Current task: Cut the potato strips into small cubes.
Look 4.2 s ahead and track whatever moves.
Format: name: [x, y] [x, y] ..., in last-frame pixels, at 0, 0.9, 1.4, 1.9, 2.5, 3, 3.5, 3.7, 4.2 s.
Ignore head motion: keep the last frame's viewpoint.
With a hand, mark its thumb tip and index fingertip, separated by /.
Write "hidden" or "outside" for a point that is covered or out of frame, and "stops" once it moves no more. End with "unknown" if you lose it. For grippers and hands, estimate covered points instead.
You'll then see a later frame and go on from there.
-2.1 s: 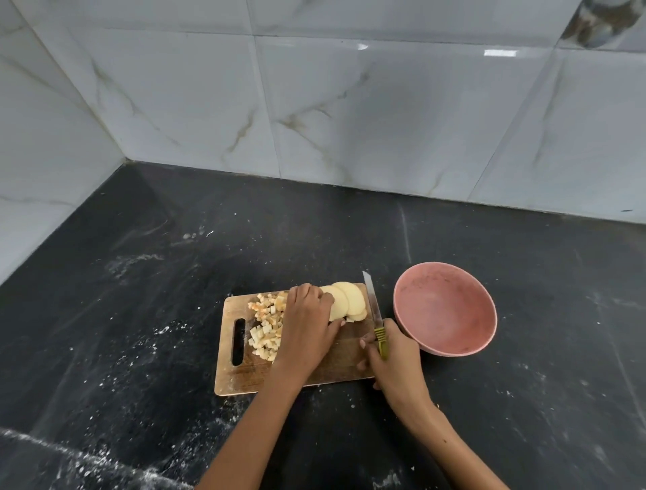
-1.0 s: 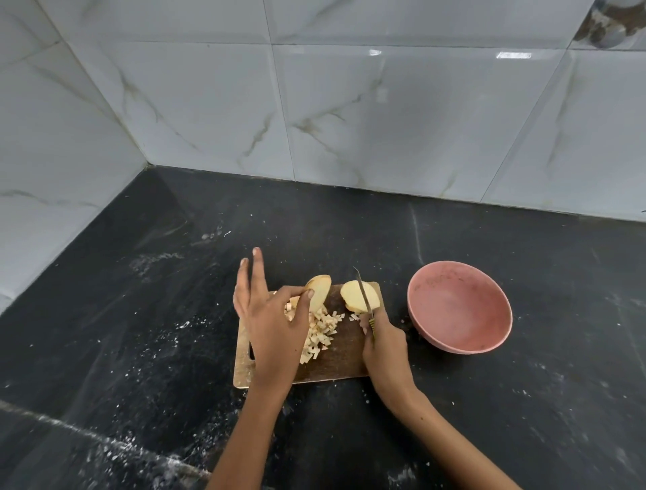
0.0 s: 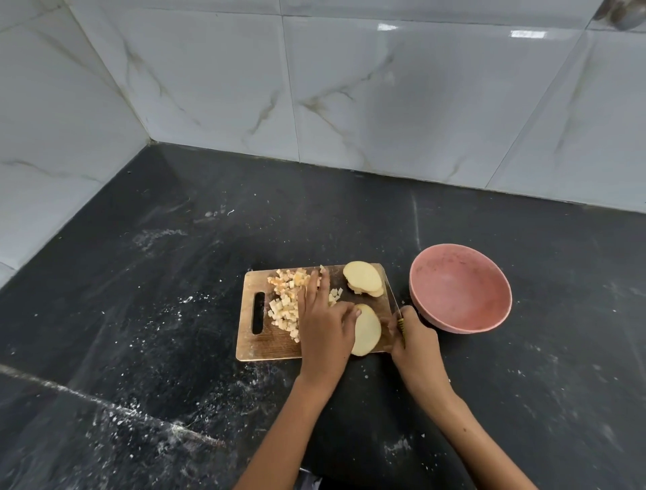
small knife with yellow-green handle: [398, 311] [396, 332] [386, 330] [390, 333] [401, 342] [386, 335] [401, 347] [384, 330] [404, 369]
left hand: [356, 311]/[353, 307] [363, 360]/[358, 326] [363, 360]/[357, 324] [364, 352]/[358, 320] [370, 334]/[366, 300] [360, 351]/[356, 320] [360, 350]/[356, 327] [358, 349]/[355, 330] [363, 345]/[357, 330]
right hand: [390, 330]/[390, 325] [397, 345]/[400, 350] [391, 348]/[389, 339] [398, 358]/[393, 347] [396, 347]/[401, 361] [393, 358]/[389, 339] [396, 353]/[403, 372] [383, 338]/[385, 347] [407, 384]/[407, 384]

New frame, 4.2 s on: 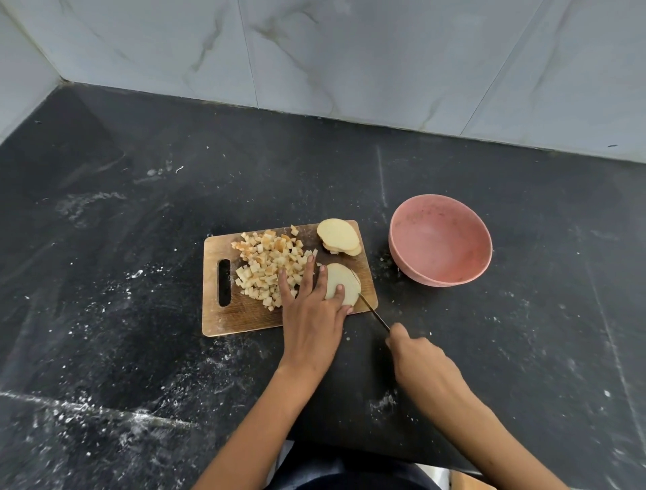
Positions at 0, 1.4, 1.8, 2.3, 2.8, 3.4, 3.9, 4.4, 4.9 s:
small knife with yellow-green handle: [387, 327] [391, 328] [395, 309] [351, 284] [392, 335] [371, 294] [351, 294] [387, 334] [389, 336]
left hand: [343, 307]/[335, 291] [340, 309]/[336, 297] [339, 309]/[338, 299] stops
right hand: [391, 342]/[390, 342] [388, 333]/[394, 341] [388, 311]/[394, 335] [359, 304]/[357, 293] [388, 339]/[398, 357] [376, 302]/[378, 304] [359, 309]/[356, 301] [385, 343]/[391, 354] [391, 348]/[395, 354]

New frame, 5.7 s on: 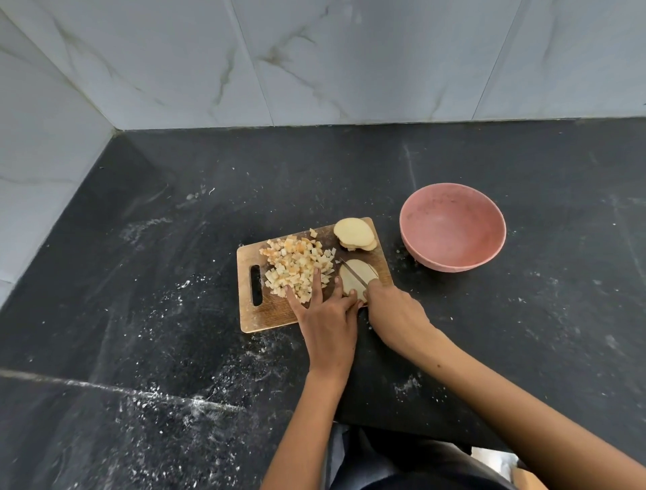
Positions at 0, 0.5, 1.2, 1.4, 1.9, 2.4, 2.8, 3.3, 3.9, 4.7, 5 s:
small knife with yellow-green handle: [366, 286] [407, 317] [373, 298] [399, 326] [386, 303] [373, 296] [386, 309] [412, 322] [363, 294] [381, 305] [367, 301]
right hand: [374, 300]/[371, 296] [404, 323]/[416, 336] [385, 315]/[382, 304] [410, 343]/[405, 334] [386, 308]/[394, 320] [378, 305]/[379, 305] [387, 315]/[394, 320] [410, 328]/[425, 344] [373, 310]/[370, 305] [380, 310]/[391, 324] [369, 307]/[373, 313]

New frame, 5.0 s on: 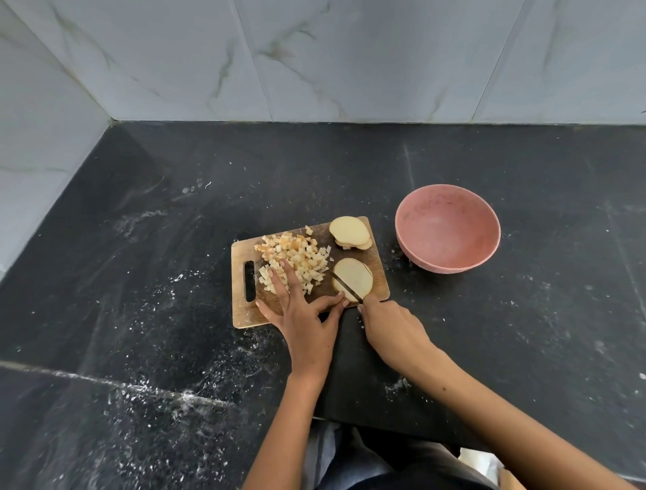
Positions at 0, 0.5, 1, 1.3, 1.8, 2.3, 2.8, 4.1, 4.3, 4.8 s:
small knife with yellow-green handle: [360, 300] [384, 325] [397, 330] [423, 316] [424, 319] [394, 286] [383, 285] [385, 297] [399, 322] [379, 287]
left hand: [345, 299]/[343, 294] [345, 299]/[342, 300] [342, 300]/[340, 299] [350, 294]/[365, 271] [357, 293]/[371, 273] [371, 279]/[359, 255] [369, 283]/[363, 261] [366, 290]/[357, 273] [366, 291]/[358, 276] [361, 294]/[355, 280]
right hand: [362, 306]/[366, 312] [388, 332]/[392, 334] [396, 331]/[409, 352] [422, 320]/[430, 345] [425, 324]/[430, 348] [392, 292]/[395, 300] [389, 302]/[386, 293] [394, 321]/[391, 308] [401, 333]/[406, 340] [380, 296]/[383, 298]

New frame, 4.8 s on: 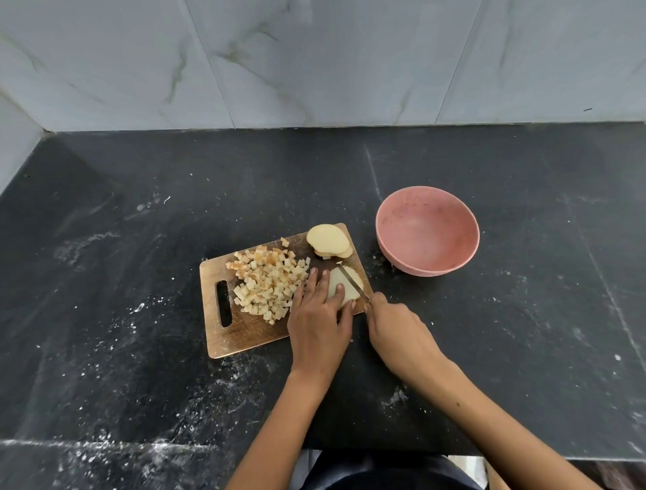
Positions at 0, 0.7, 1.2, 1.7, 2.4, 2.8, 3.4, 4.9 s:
small knife with yellow-green handle: [365, 297] [385, 329] [375, 306] [352, 295] [386, 331] [350, 297] [384, 337] [360, 310]
left hand: [346, 305]/[338, 291] [348, 300]/[341, 291] [346, 304]/[338, 291] [342, 305]/[333, 298] [338, 305]/[337, 298] [336, 306]/[335, 297] [339, 306]/[338, 299] [332, 307]/[334, 305]
right hand: [368, 306]/[370, 307] [386, 340]/[393, 345] [373, 311]/[382, 325] [360, 309]/[361, 306] [383, 339]/[393, 356] [355, 308]/[359, 309] [384, 345]/[394, 354] [358, 316]/[366, 325]

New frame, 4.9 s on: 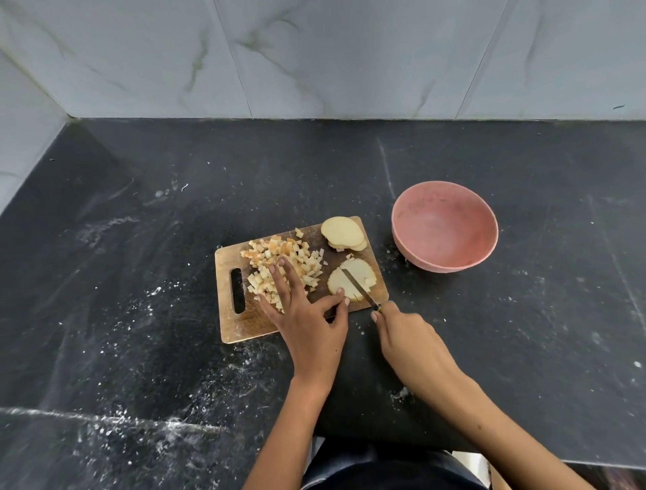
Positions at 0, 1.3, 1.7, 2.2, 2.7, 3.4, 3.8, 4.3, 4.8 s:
small knife with yellow-green handle: [372, 303] [380, 317] [355, 304] [373, 331] [371, 295] [365, 249] [358, 232] [347, 239] [358, 230]
round potato slice: [352, 279] [352, 279] [352, 278] [352, 279] [354, 282] [348, 278] [341, 277] [326, 277] [331, 264]
left hand: [345, 299]/[346, 297] [338, 298]/[338, 296] [336, 297]/[336, 294] [335, 295]/[334, 293] [327, 294]/[324, 284] [353, 299]/[344, 290] [337, 288]/[335, 289] [339, 298]/[332, 281] [329, 284]/[327, 274]
right hand: [371, 309]/[378, 318] [375, 325]/[385, 340] [357, 311]/[361, 311] [375, 340]/[383, 348] [371, 303]/[382, 314] [364, 295]/[368, 279] [359, 274]/[352, 262] [342, 279]/[339, 264] [363, 259]/[359, 257]

